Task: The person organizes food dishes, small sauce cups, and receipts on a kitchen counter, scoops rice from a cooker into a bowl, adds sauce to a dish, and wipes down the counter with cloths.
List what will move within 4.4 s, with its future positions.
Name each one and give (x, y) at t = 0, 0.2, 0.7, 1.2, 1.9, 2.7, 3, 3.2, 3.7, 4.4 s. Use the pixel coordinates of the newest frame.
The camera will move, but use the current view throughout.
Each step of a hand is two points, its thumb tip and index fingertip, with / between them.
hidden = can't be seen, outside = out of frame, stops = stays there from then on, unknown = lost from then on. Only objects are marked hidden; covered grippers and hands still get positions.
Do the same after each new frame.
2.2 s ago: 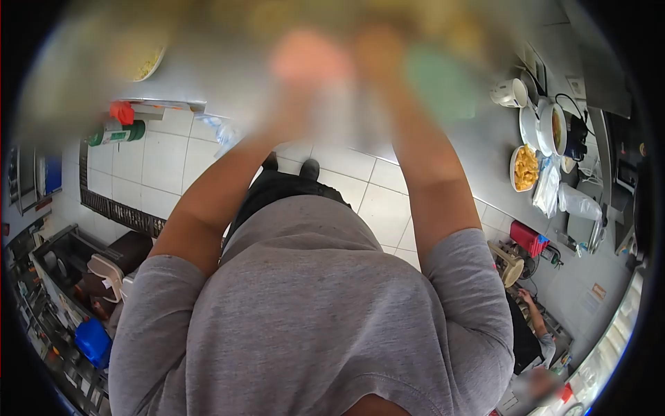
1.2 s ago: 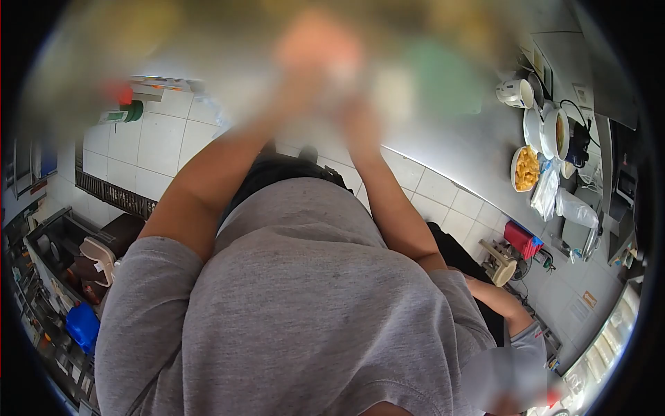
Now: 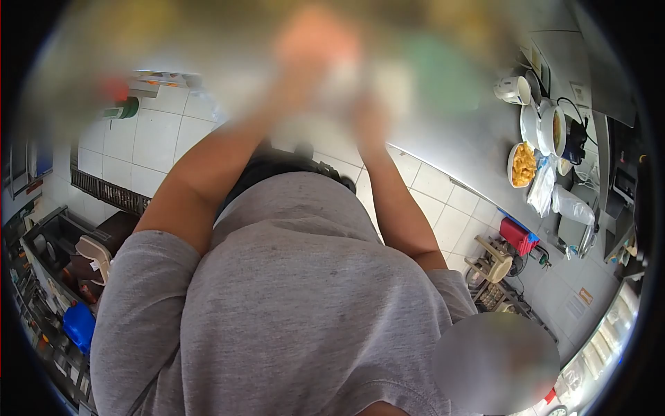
white paper receipt: (342, 76) (343, 76) (343, 75) (343, 76) outside hidden hidden hidden hidden hidden
white paper receipt: (393, 86) (393, 86) (393, 86) (393, 86) (392, 85) (393, 91) (408, 75) (364, 19) (306, 61) (354, 85)
left hand: (332, 106)/(338, 64) (331, 106)/(337, 63) (332, 107)/(339, 63) (331, 107)/(338, 64) outside unknown
right hand: (354, 93)/(361, 97) (346, 97)/(353, 101) (339, 102)/(346, 105) (344, 104)/(350, 108) (397, 105)/(416, 95) (401, 115)/(412, 108) (404, 110)/(422, 98) (378, 60)/(401, 44) (356, 68)/(354, 58) (376, 115)/(378, 107)

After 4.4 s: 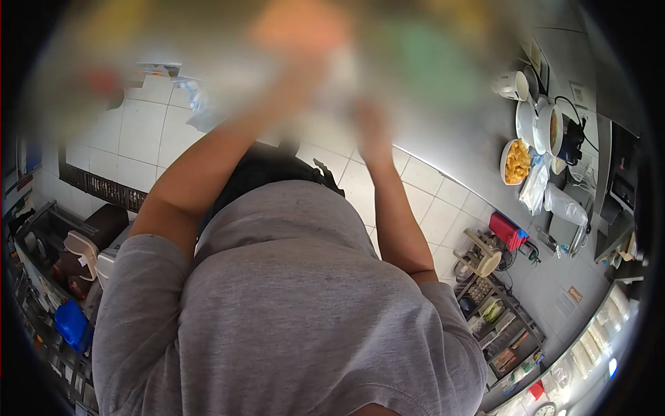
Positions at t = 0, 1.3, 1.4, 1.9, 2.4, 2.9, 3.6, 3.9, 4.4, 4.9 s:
right hand: (360, 105)/(363, 96) (363, 100)/(365, 98) (363, 99)/(365, 97) (337, 92)/(341, 91) (335, 92)/(339, 89) (367, 89)/(376, 79) (381, 58)/(400, 36) (347, 34)/(362, 14) (354, 61)/(373, 49) (344, 45)/(359, 33)

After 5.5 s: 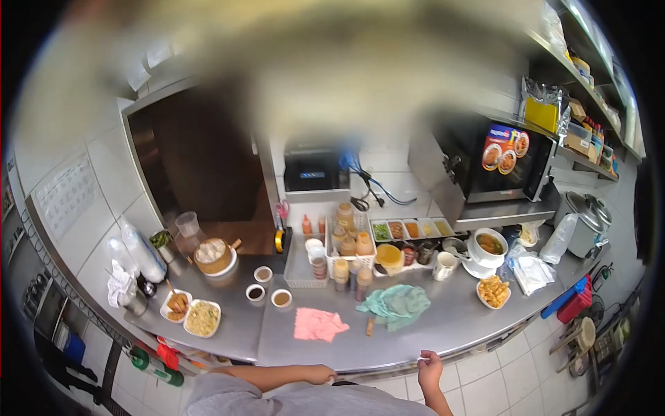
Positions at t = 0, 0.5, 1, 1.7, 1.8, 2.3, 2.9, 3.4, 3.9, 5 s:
wooden clothespin: hidden hidden hidden (504, 341) (527, 313) (531, 272) hidden hidden hidden hidden
small white bowl: hidden hidden hidden hidden hidden hidden hidden (495, 224) (540, 204) (607, 224)
left hand: (330, 380)/(337, 379) (375, 384)/(375, 373) (376, 391)/(382, 376) (398, 386)/(399, 365) (431, 366)/(429, 355) (531, 288)/(534, 285) (533, 240)/(527, 232) (498, 231)/(495, 231) (545, 211)/(540, 211) (614, 221)/(601, 221)
right hand: (420, 361)/(423, 353) (443, 386)/(440, 382) (459, 365)/(462, 352) (496, 353)/(496, 351) (519, 320)/(518, 319) (527, 292)/(529, 289) (586, 312)/(584, 312) (595, 282)/(594, 282) (596, 203)/(592, 197) (604, 196)/(602, 195)

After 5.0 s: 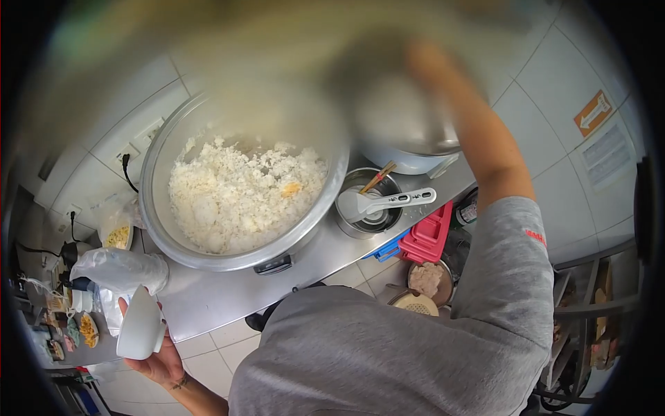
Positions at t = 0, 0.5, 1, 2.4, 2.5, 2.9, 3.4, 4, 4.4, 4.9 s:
small white bowl: (140, 324) (151, 293) (146, 262) (134, 245) (129, 232) (125, 198) (123, 197) (126, 194) (158, 190) (151, 181)
steel rice cooker lid: (407, 94) (406, 113) (404, 114) (404, 91) stops
white plastic rice paddle: (369, 204) (369, 204) (369, 204) (367, 205) (369, 207) hidden hidden hidden (185, 143) hidden
left hand: (126, 360)/(124, 301) (132, 325)/(133, 265) (118, 288)/(131, 234) (106, 268)/(132, 221) (100, 254)/(125, 214) (106, 208)/(121, 190) (105, 209)/(119, 195) (113, 203)/(123, 190) (126, 185)/(153, 173) (119, 180)/(146, 155)
right hand: (415, 54)/(410, 50) (389, 85)/(387, 64) (364, 89)/(368, 71) (381, 209)/(379, 202) (384, 202)/(382, 199) (282, 138)/(268, 124) (183, 188)/(187, 185) (214, 218)/(223, 214) (205, 159)/(205, 147) (205, 149)/(197, 137)

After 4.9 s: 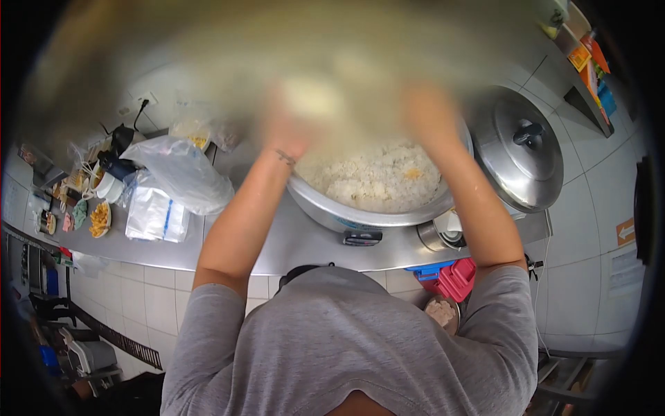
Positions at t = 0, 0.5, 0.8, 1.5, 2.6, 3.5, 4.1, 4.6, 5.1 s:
small white bowl: (311, 103) (288, 98) (287, 97) (288, 99) (303, 101) (294, 114) (312, 117) (310, 115) (316, 119)
white plastic rice paddle: hidden hidden hidden (355, 173) (357, 96) (372, 105) (381, 111) (352, 81) (357, 99)
left hand: (281, 81)/(314, 78) (252, 84)/(282, 79) (251, 86)/(281, 80) (259, 82)/(280, 80) (266, 91)/(304, 83) (272, 104)/(295, 93) (285, 91)/(308, 92) (281, 89)/(313, 87) (290, 90)/(321, 94)
right hand: (400, 108)/(392, 94) (344, 148)/(344, 150) (344, 159)/(345, 161) (366, 164)/(371, 171) (364, 131)/(364, 107) (380, 172)/(378, 171) (399, 124)/(397, 122) (371, 108)/(362, 90) (366, 138)/(353, 117)

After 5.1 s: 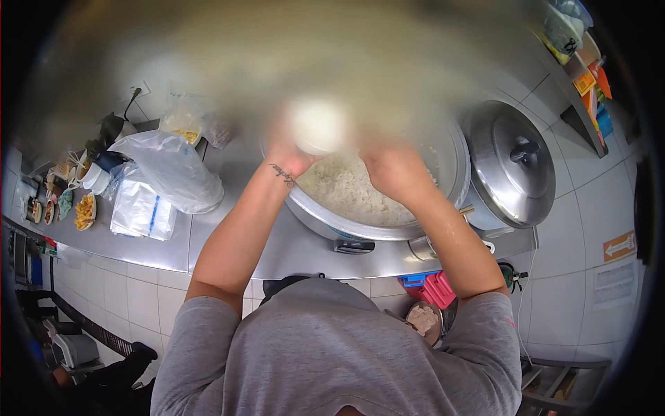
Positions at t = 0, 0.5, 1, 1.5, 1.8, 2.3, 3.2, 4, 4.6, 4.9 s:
small white bowl: (319, 125) (319, 122) (297, 112) (300, 112) (306, 113) (324, 125) (318, 127) (330, 107) (257, 146) (165, 264)
steel rice cooker lid: (511, 161) (511, 161) (511, 161) (511, 161) (511, 161) (511, 161) (511, 161) (512, 160) (413, 129) (364, 139)
white plastic rice paddle: (365, 109) (366, 128) (367, 147) (362, 124) (364, 112) (368, 93) hidden (446, 234) stops
left hand: (295, 92)/(326, 99) (292, 90)/(325, 95) (262, 97)/(298, 88) (263, 97)/(300, 88) (265, 95)/(307, 91) (285, 90)/(334, 101) (292, 99)/(331, 111) (307, 109)/(324, 93) (179, 175)/(247, 124) (121, 286)/(152, 241)
right hand: (372, 150)/(359, 127) (367, 139)/(365, 114) (379, 145)/(368, 134) (347, 150)/(357, 128) (350, 136)/(355, 109) (385, 124)/(383, 108) (482, 157)/(476, 132) (534, 144)/(530, 136) (442, 77)/(433, 74) (385, 92)/(379, 90)

